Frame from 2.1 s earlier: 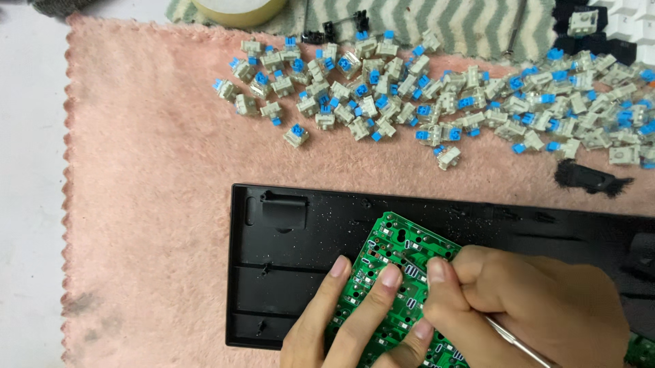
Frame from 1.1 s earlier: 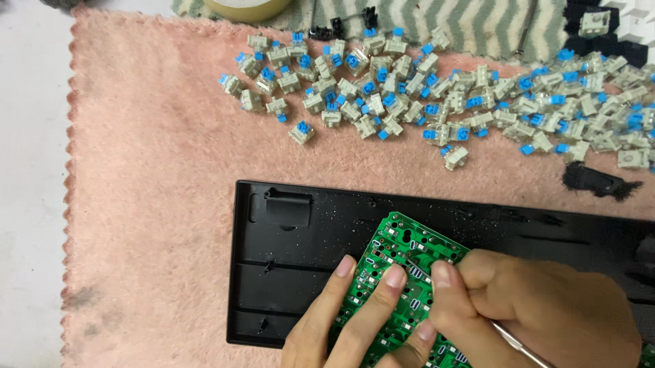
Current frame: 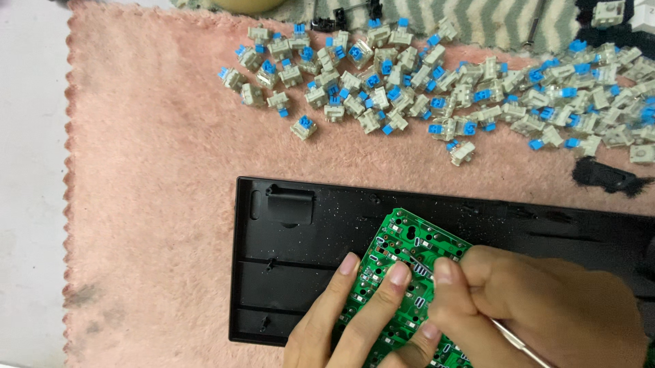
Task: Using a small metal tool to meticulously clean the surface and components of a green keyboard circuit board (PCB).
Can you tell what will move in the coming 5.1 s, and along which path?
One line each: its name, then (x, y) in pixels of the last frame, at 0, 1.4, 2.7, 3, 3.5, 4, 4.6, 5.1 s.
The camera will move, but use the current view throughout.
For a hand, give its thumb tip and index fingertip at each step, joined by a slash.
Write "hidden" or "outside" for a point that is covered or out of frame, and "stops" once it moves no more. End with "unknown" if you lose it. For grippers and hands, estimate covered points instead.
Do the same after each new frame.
left hand: (436, 312)/(427, 323) (432, 321)/(368, 245) (427, 322)/(364, 248) (429, 324)/(363, 250) (427, 324)/(362, 251) (429, 325)/(364, 251) (429, 323)/(364, 250) (431, 315)/(369, 255)
right hand: (444, 262)/(464, 313) (439, 268)/(469, 320) (441, 269)/(484, 324) (444, 272)/(474, 320) (443, 268)/(483, 327) (447, 273)/(478, 323) (445, 285)/(477, 329) (443, 271)/(487, 328)

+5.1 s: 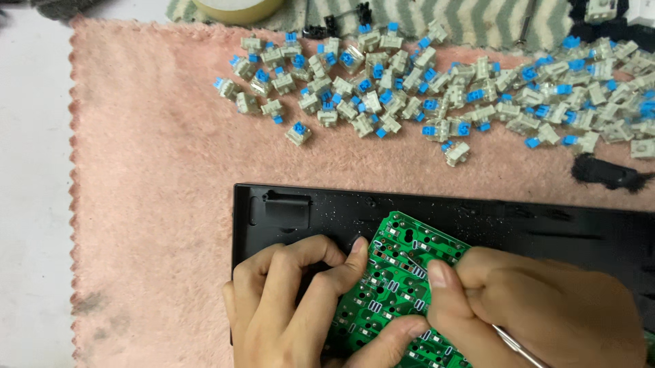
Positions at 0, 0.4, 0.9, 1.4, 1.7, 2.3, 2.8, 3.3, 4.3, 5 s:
right hand: (441, 268)/(486, 325) (436, 268)/(472, 322) (440, 269)/(487, 321) (437, 269)/(495, 326) (438, 271)/(483, 324) (429, 285)/(480, 331) (436, 274)/(474, 320) (433, 275)/(470, 333) (437, 278)/(476, 340) (444, 277)/(492, 325)

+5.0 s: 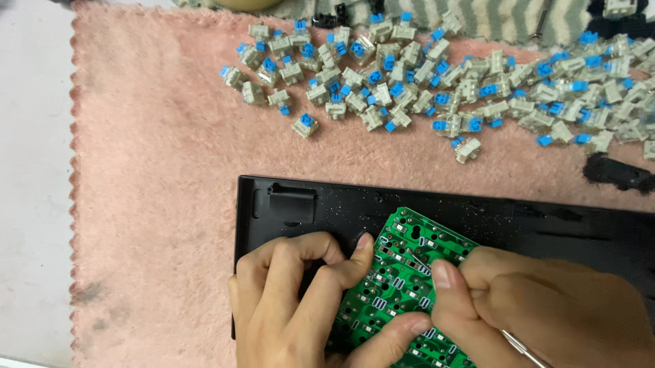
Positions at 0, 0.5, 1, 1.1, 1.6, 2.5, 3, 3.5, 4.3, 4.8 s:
small metal screwdriver: (505, 332) (504, 331) (506, 330) (518, 332) (502, 318) (507, 318) (499, 314) (504, 321) (514, 323) outside
green keyboard circuit board: (411, 295) (413, 298) (413, 294) (416, 297) (410, 290) (410, 295) (409, 293) (410, 295) (415, 296) outside
left hand: (430, 312)/(369, 247) (431, 313)/(368, 248) (432, 310)/(370, 247) (433, 312)/(370, 250) (430, 308)/(368, 247) (430, 314)/(369, 248) (430, 312)/(368, 249) (432, 314)/(368, 250) (435, 314)/(369, 250) (436, 343)/(368, 265)
right hand: (448, 275)/(495, 325) (444, 268)/(487, 327) (451, 269)/(490, 323) (454, 246)/(492, 296) (424, 235)/(461, 283) (436, 258)/(474, 310) (441, 253)/(465, 297) (459, 235)/(480, 275) (490, 223)/(560, 278) (544, 236)/(638, 269)

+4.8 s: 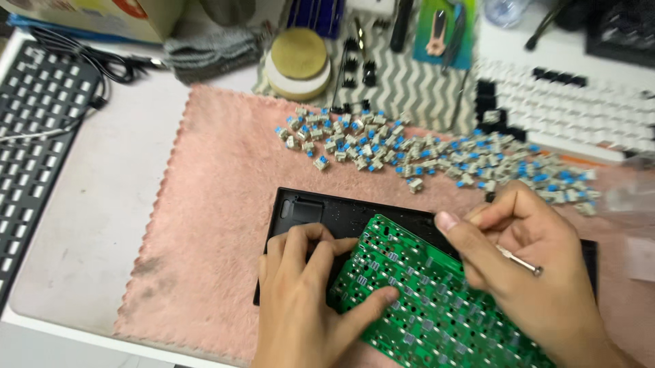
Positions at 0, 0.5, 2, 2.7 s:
small metal screwdriver: (501, 251) (587, 214) (413, 295) (551, 213)
green keyboard circuit board: (445, 307) (511, 364) outside (458, 366)
blue-stem keyboard switch: hidden (520, 197) hidden (477, 196)
left hand: (395, 292)/(355, 243) (392, 302)/(353, 246) (345, 299)/(351, 288) (323, 279)/(333, 258)
right hand: (448, 222)/(488, 234) (525, 206)/(530, 193) (373, 283)/(390, 299) (490, 205)/(535, 220)

